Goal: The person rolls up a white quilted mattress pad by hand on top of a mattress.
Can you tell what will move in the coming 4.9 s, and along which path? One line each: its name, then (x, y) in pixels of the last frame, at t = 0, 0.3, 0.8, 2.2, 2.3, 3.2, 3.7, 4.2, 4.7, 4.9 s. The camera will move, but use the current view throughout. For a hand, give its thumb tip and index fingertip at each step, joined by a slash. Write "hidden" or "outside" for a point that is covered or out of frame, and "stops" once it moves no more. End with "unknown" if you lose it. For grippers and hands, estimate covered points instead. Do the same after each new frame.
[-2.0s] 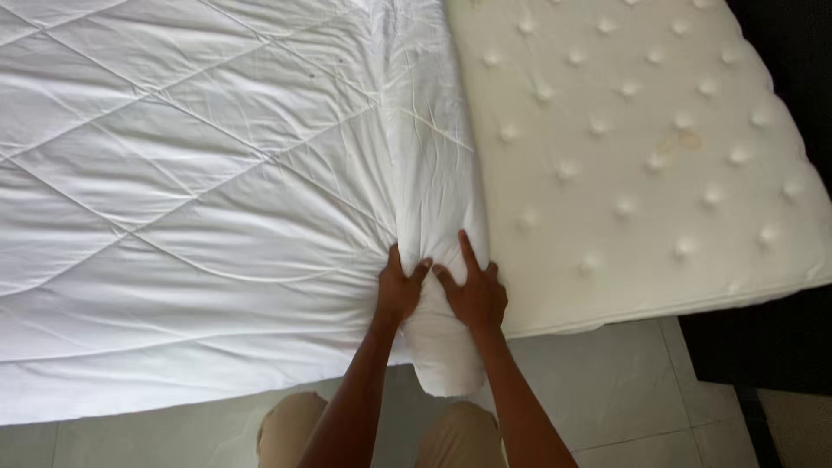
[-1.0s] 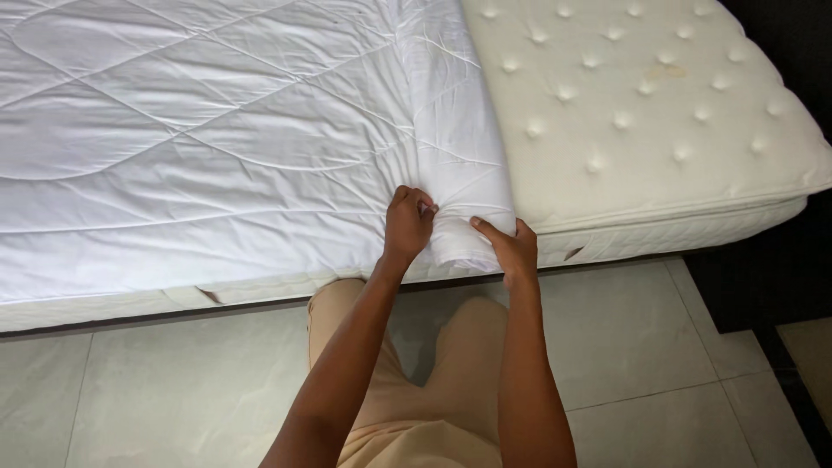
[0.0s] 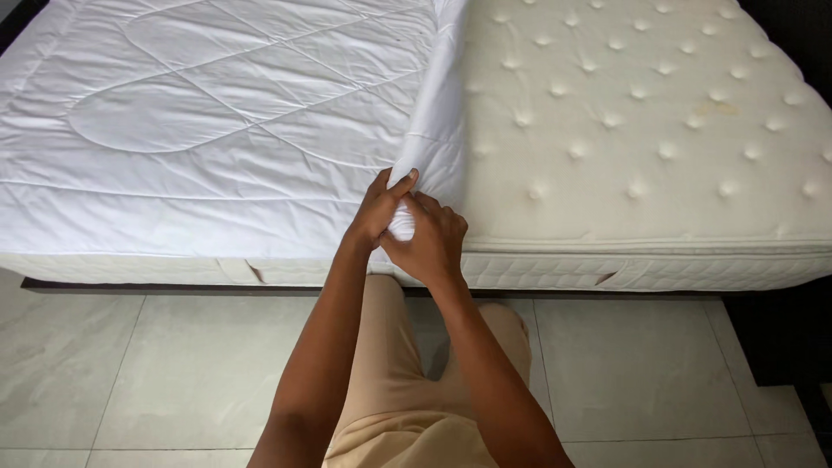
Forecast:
white quilted mattress pad: (266, 117) (250, 125) (253, 115) (276, 77) (279, 78) (286, 34) (281, 11) (303, 13) (301, 19) (295, 16)
left hand: (426, 169)/(412, 169) (392, 182)/(373, 157) (438, 162)/(437, 138) (412, 125)/(411, 102) (411, 124)/(409, 102) (413, 124)/(405, 102) (400, 55)/(393, 41) (407, 8)/outside (403, 8)/outside (396, 9)/outside
right hand: (386, 234)/(396, 196) (404, 199)/(415, 178) (397, 214)/(417, 190) (416, 100)/(409, 75) (414, 98)/(408, 76) (405, 78)/(410, 65) (395, 13)/(409, 3) outside outside (398, 1)/(422, 2)

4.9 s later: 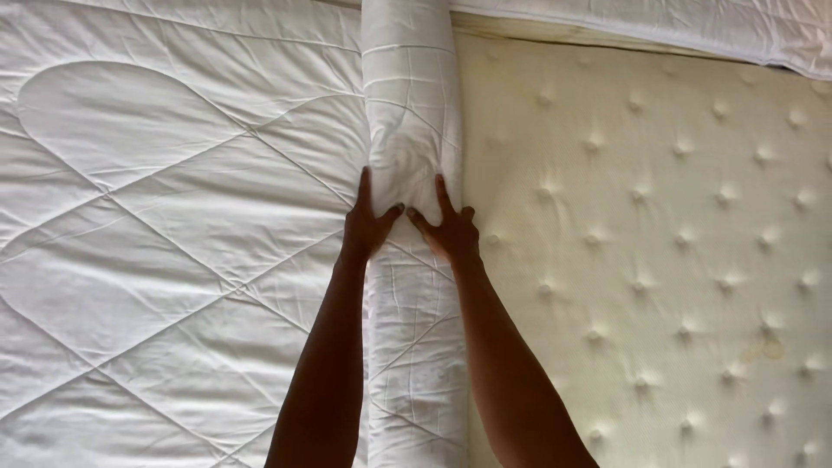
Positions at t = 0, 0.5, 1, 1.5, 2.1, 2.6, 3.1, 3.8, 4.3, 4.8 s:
white quilted mattress pad: (254, 247) (244, 287) (240, 384) (263, 450) outside outside outside outside outside outside
left hand: (403, 206)/(365, 165) (413, 360)/(376, 323) outside/(382, 464) outside/(385, 467) outside outside outside outside outside outside
right hand: (407, 208)/(442, 176) (410, 374)/(448, 326) outside/(452, 462) outside outside outside outside outside outside outside

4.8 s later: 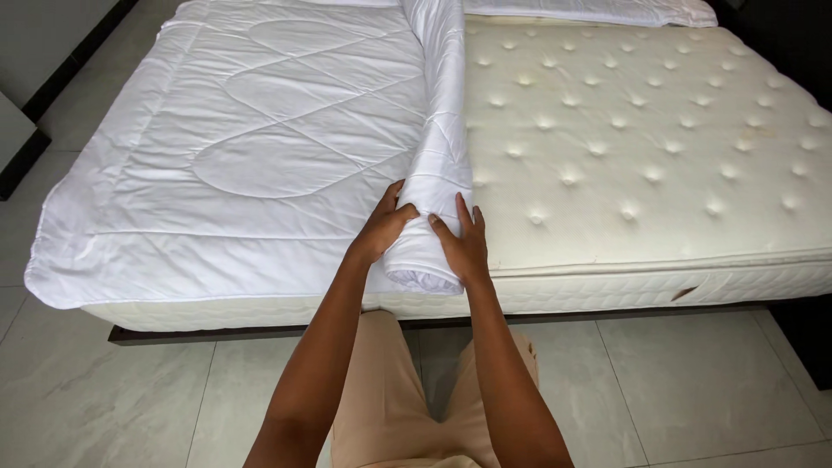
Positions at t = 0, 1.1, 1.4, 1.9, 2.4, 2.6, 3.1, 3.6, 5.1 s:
white quilted mattress pad: (286, 137) (277, 135) (277, 134) (271, 138) (285, 146) (285, 150) (279, 98) (287, 64) (313, 42)
left hand: (421, 209)/(408, 179) (399, 196)/(394, 161) (433, 185)/(428, 165) (389, 175)/(369, 154) (391, 163)/(378, 141) (391, 165)/(373, 134) (392, 163)/(363, 141) (386, 60)/(362, 76) (389, 11)/outside
right hand: (430, 216)/(460, 196) (393, 226)/(409, 208) (418, 229)/(414, 222) (411, 178)/(422, 161) (399, 166)/(419, 141) (402, 132)/(424, 108) (407, 127)/(418, 124) (401, 46)/(422, 47) (385, 28)/(402, 18)

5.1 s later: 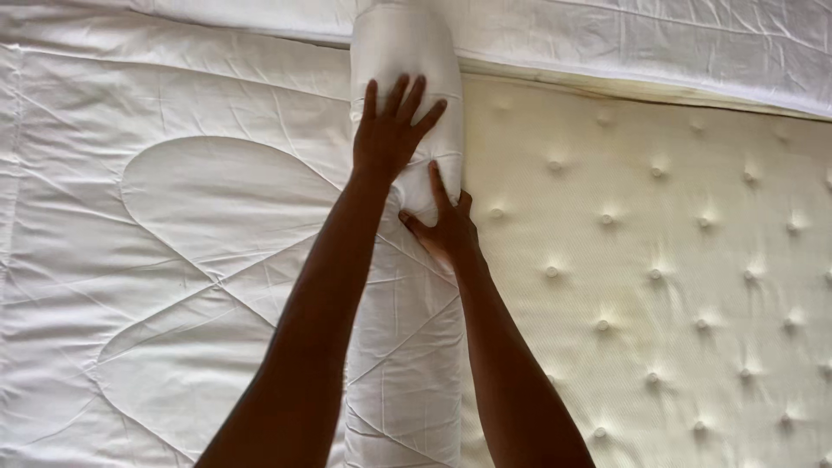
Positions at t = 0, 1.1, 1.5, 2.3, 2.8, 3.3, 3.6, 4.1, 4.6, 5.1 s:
white quilted mattress pad: (260, 266) (227, 421) outside outside outside outside outside outside outside outside
left hand: (414, 119)/(442, 99) (419, 392)/(411, 350) outside outside outside outside outside outside outside outside
right hand: (401, 214)/(438, 162) (413, 408)/(434, 365) outside outside outside outside outside outside outside outside

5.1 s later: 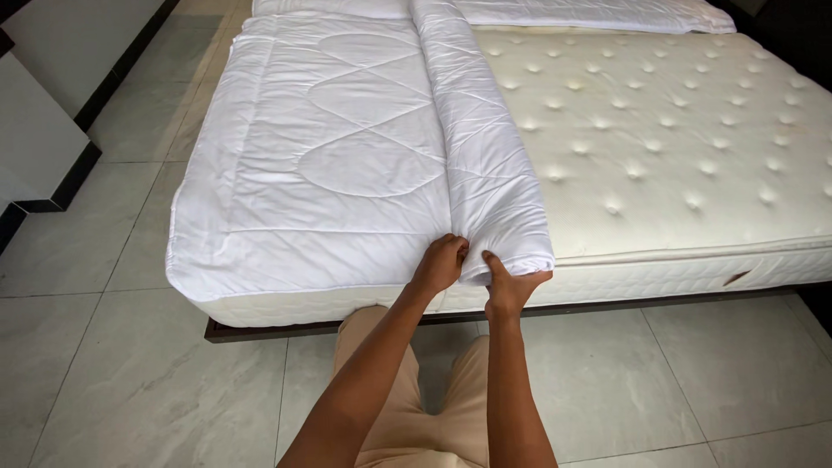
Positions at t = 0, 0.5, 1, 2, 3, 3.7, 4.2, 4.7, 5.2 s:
white quilted mattress pad: (370, 149) (360, 148) (350, 149) (329, 153) (321, 145) (319, 151) (322, 154) (321, 154) (321, 161)
left hand: (463, 254)/(468, 249) (456, 245)/(455, 233) (424, 206)/(433, 214) (400, 215)/(383, 196) (380, 213)/(346, 178) (400, 203)/(397, 179) (406, 193)/(397, 178) (400, 173)/(398, 155) (399, 176)/(398, 155)
right hand: (482, 249)/(549, 259) (475, 260)/(521, 240) (439, 258)/(461, 234) (405, 270)/(392, 234) (405, 217)/(426, 198) (400, 173)/(416, 157) (405, 170)/(421, 152) (409, 173)/(422, 152) (411, 178)/(416, 162)

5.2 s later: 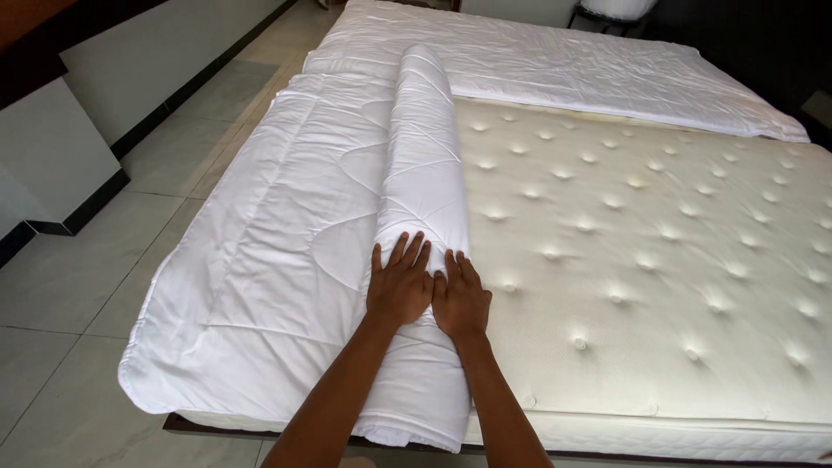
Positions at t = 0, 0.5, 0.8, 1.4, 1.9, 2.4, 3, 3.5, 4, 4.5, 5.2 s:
white quilted mattress pad: (338, 241) (347, 211) (352, 200) (352, 160) (360, 129) (365, 125) (373, 128) (367, 137) (357, 175) (357, 207) (347, 225)
left hand: (426, 273)/(429, 245) (424, 269)/(420, 232) (424, 283)/(417, 247) (426, 241)/(417, 232) (414, 119)/(394, 112) (416, 130)/(403, 123) (428, 126)/(412, 118) (424, 175)/(397, 181) (441, 287)/(396, 284) (428, 329)/(397, 323) (420, 334)/(383, 309)
right hand: (440, 273)/(448, 253) (442, 237)/(444, 213) (434, 250)/(438, 227) (440, 169)/(455, 185) (431, 103)/(451, 104) (436, 119)/(453, 111) (439, 115)/(462, 113) (426, 195)/(472, 182) (449, 272)/(486, 245) (445, 325)/(490, 300) (439, 346)/(489, 317)

